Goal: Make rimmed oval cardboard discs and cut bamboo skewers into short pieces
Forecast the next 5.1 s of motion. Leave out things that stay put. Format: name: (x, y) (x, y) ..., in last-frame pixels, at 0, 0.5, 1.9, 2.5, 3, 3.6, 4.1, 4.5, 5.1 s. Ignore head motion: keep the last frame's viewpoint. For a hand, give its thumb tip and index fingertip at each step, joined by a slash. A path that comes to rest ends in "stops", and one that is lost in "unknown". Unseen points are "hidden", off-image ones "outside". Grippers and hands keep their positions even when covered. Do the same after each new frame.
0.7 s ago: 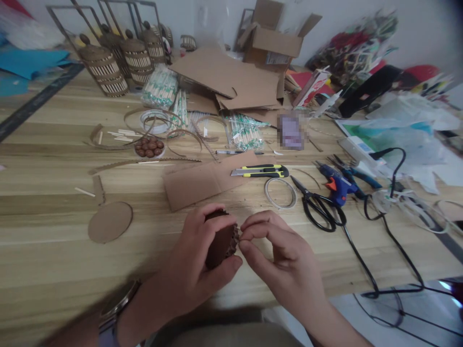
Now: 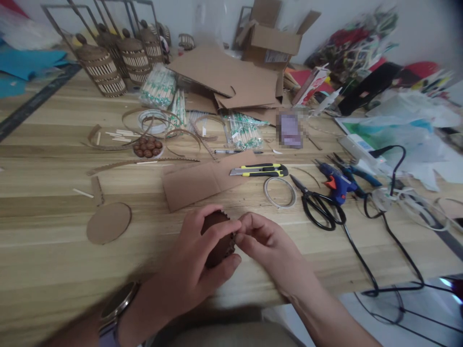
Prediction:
black scissors: (315, 203) (315, 203) (266, 258) (264, 255) (269, 254) (273, 250) (262, 231) (265, 220) (265, 220)
tiny cardboard offcut: hidden hidden hidden hidden hidden (242, 216) (236, 208) stops
left hand: (232, 254)/(240, 228) (228, 245)/(235, 231) (227, 236)/(229, 216) (230, 238)/(230, 218) (231, 239)/(231, 220) (230, 236)/(230, 218) (231, 245)/(232, 222) (230, 252)/(234, 226) (231, 251)/(235, 229)
right hand: (233, 236)/(243, 241) (239, 237)/(236, 240) (247, 274)/(250, 238) (247, 266)/(251, 234) (257, 263)/(258, 233) (260, 250)/(260, 229) (267, 234)/(256, 226) (247, 240)/(245, 250) (245, 240)/(243, 250)

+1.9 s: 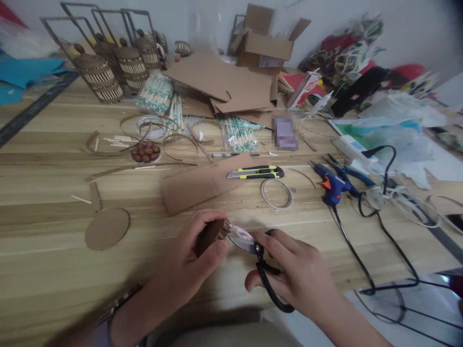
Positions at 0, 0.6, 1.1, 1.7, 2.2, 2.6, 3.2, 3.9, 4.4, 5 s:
cardboard disc with corrugated rim: (211, 237) (212, 238) (213, 240) (213, 238) (218, 241) (219, 247) stops
black scissors: (262, 258) (260, 256) (265, 254) (269, 251) (259, 232) (261, 222) stops
tiny cardboard offcut: hidden hidden hidden (239, 218) (233, 210) stops
left hand: (225, 239)/(227, 219) (227, 240)/(227, 220) (228, 241)/(229, 222) (227, 238)/(227, 220) (228, 247)/(230, 224) (228, 254)/(231, 229) (229, 254)/(232, 231) (228, 251)/(229, 230) (230, 256)/(230, 233) (227, 254)/(227, 227)
right hand: (244, 275)/(248, 240) (245, 267)/(248, 236) (254, 264)/(255, 235) (257, 252)/(257, 231) (264, 235)/(254, 227) (244, 241)/(242, 251) (242, 242)/(241, 252) (247, 239)/(241, 247) (244, 243)/(243, 256) (242, 238)/(238, 248)

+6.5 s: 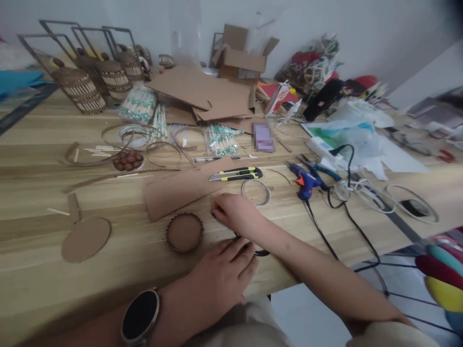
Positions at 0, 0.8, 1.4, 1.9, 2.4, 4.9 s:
cardboard disc with corrugated rim: (184, 233) (184, 233) (184, 233) (185, 230) (200, 241) (169, 177)
left hand: (250, 300)/(257, 259) (248, 296)/(254, 260) (249, 305)/(254, 266) (183, 244)/(181, 212) (194, 256)/(194, 220) unknown
right hand: (216, 207)/(217, 213) (278, 187)/(277, 192) (275, 187)/(277, 191) (246, 209)/(243, 208) (206, 268)/(201, 208) (188, 196)/(175, 179)

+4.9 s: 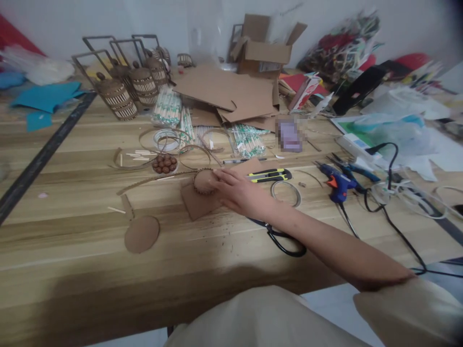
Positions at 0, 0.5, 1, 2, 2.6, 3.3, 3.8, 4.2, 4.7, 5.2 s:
cardboard disc with corrugated rim: (206, 182) (141, 205) stops
plain oval cardboard disc: (142, 234) (143, 231) (150, 238) (231, 232) (231, 232) (231, 232) (231, 232) (232, 219) (236, 222) (239, 224)
black scissors: (281, 237) (273, 228) (316, 236) (343, 224) stops
thin white tape roll: (286, 194) (286, 194) (286, 194) (286, 194) (279, 192) (273, 189) (252, 213) (246, 191) (274, 192) (301, 189)
long narrow cardboard strip: (161, 177) (161, 177) (161, 177) (161, 177) (161, 177) (118, 162) (129, 170) (170, 149) (301, 186) (340, 181)
right hand: (221, 198)/(209, 182) (279, 231)/(270, 220) (325, 238)/(297, 225) (294, 208)/(289, 211) (279, 204)/(276, 208) (273, 196)/(276, 201) (250, 232)/(239, 215) (233, 225)/(228, 194) (277, 192)/(269, 199) (315, 182)/(318, 203)

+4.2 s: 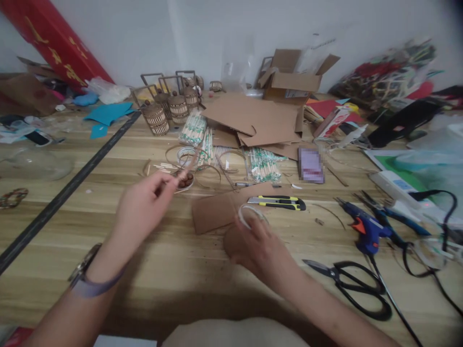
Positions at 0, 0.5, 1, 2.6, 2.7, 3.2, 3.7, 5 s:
plain oval cardboard disc: (234, 244) (239, 247) (242, 250) (211, 208) stops
black scissors: (349, 282) (349, 282) (349, 282) (349, 282) (342, 279) (331, 281) (278, 281) (277, 281)
thin white tape roll: (252, 218) (278, 227) (310, 230) (269, 224) stops
long narrow cardboard strip: (187, 171) (308, 227) (355, 231) hidden (161, 255) (239, 244) (248, 257) (250, 259)
left hand: (174, 180)/(174, 187) (242, 240)/(248, 243) (238, 256)/(239, 235) unknown
right hand: (234, 249)/(234, 217) (281, 228)/(273, 232) (326, 225)/(329, 249) (319, 263)/(307, 251) (348, 279)/(332, 262) (318, 285)/(304, 255) (254, 306)/(251, 258) (253, 306)/(250, 261)

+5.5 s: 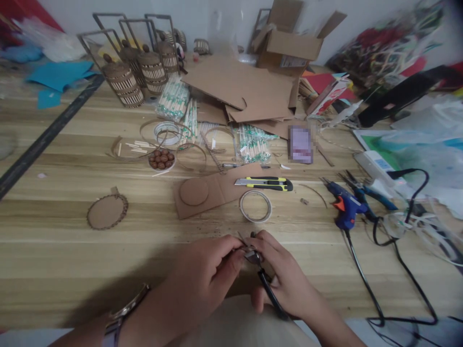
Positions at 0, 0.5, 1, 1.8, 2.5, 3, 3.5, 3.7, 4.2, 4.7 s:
black scissors: (263, 273) (263, 272) (299, 223) (317, 226) stops
thin white tape roll: (256, 206) (256, 206) (256, 206) (256, 206) (256, 206) (254, 205) (255, 210) (251, 215) (251, 221) (262, 265)
long narrow cardboard strip: (243, 250) (239, 246) (233, 236) (236, 246) (241, 242) (241, 242) (241, 242) (241, 242) (241, 242) (223, 242)
left hand: (240, 253)/(241, 270) (240, 249)/(233, 271) (234, 233)/(239, 245) (205, 236)/(204, 239) (205, 237)/(205, 236) unknown
right hand: (241, 306)/(235, 247) (243, 303)/(238, 252) (292, 227)/(293, 211) (270, 255)/(264, 260) unknown

